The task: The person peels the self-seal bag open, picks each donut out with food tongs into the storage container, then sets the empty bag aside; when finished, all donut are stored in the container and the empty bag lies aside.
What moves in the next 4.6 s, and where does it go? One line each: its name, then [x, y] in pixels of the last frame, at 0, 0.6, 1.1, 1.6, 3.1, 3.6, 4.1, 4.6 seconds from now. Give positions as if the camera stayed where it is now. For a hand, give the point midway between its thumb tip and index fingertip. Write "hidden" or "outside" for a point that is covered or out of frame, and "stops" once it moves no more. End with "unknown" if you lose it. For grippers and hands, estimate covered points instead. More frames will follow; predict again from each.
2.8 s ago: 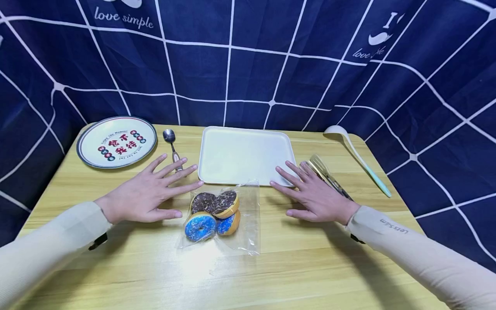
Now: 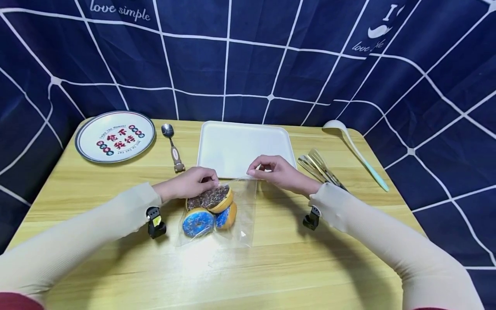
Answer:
deep blue sprinkled donut: [226, 217] [224, 218] [225, 217] [229, 216] [228, 215] [228, 216] [229, 215] [237, 211]
right hand: [257, 174] [265, 178] [270, 179] [273, 167] [272, 198] [283, 202] [274, 207] [265, 212]

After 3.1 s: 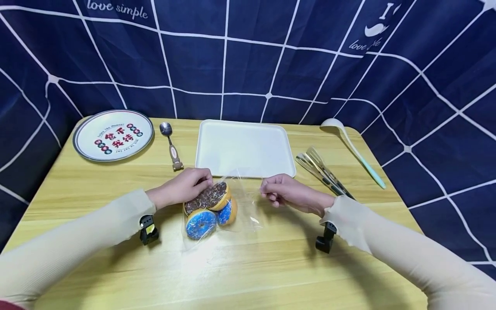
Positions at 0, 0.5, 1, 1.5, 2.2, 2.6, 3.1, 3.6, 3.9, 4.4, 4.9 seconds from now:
chocolate sprinkled donut: [218, 195] [219, 195] [218, 195] [225, 193] [225, 193] [222, 193] [222, 193] [228, 192] stops
deep blue sprinkled donut: [226, 213] [226, 214] [227, 213] [235, 209] [235, 209] [233, 209] [231, 209] [236, 209] [238, 210] [235, 210] [235, 214]
right hand: [270, 195] [281, 200] [272, 204] [264, 210] [267, 211] [277, 215] [283, 210] [277, 215] [271, 221] [281, 224] [289, 226]

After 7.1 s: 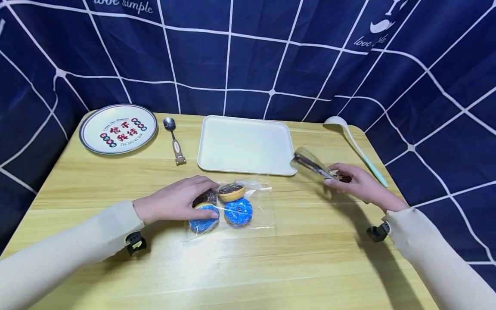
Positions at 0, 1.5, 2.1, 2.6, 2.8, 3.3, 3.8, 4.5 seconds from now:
metal food tongs: [322, 170] [269, 189] [270, 189] [285, 187] [293, 186] [311, 166] [272, 134] [250, 135]
chocolate sprinkled donut: [231, 191] [231, 191] [232, 192] [247, 186] [255, 185] [268, 156] [242, 119] [222, 124]
right hand: [334, 179] [293, 198] [293, 197] [308, 195] [317, 194] [328, 172] [290, 145] [263, 143]

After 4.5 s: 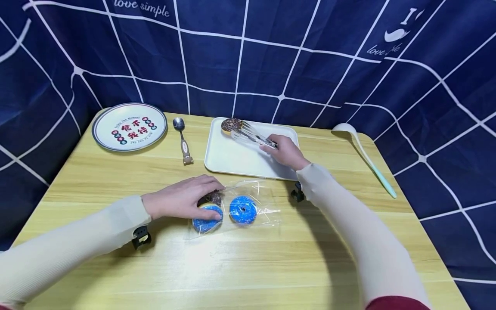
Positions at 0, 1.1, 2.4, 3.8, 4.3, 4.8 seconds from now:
metal food tongs: [258, 139] [270, 138] [281, 197] [288, 196] [313, 180] [313, 157]
deep blue sprinkled donut: [243, 211] [243, 211] [243, 211] [252, 200] [276, 180] [281, 149]
right hand: [271, 146] [286, 147] [304, 201] [308, 200] [334, 188] [333, 166]

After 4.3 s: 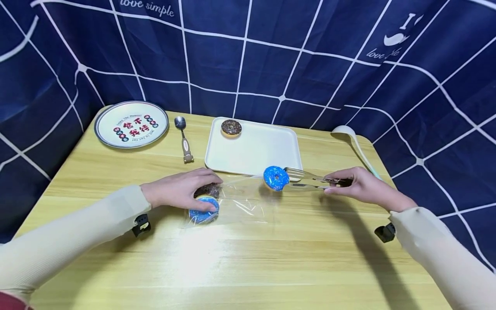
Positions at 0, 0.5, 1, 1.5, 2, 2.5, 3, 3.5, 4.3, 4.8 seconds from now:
metal food tongs: [312, 180] [313, 158] [301, 146] [295, 146] [295, 145] [302, 159] [303, 188] [272, 201] [248, 198] [244, 199]
deep blue sprinkled donut: [276, 178] [282, 149] [275, 134] [272, 133] stops
right hand: [333, 188] [332, 167] [317, 156] [311, 156] [312, 155] [319, 166] [322, 191] [293, 201] [268, 195] [264, 197]

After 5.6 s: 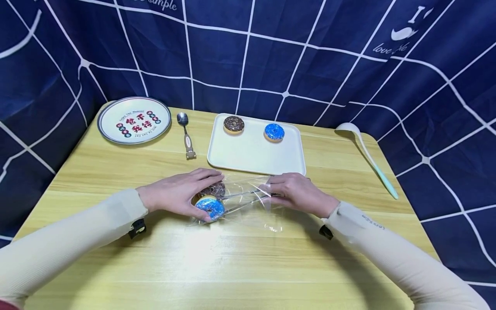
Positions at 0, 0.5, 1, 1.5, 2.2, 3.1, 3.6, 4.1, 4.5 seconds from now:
metal food tongs: [246, 199] [248, 200] [251, 200] [268, 200] [306, 189] [290, 150] [262, 154] stops
light blue sprinkled donut: [209, 208] [210, 208] [213, 208] [227, 203] [262, 183] [258, 138] [233, 146] stops
right hand: [269, 199] [275, 202] [274, 201] [291, 201] [327, 197] [308, 165] [283, 168] stops

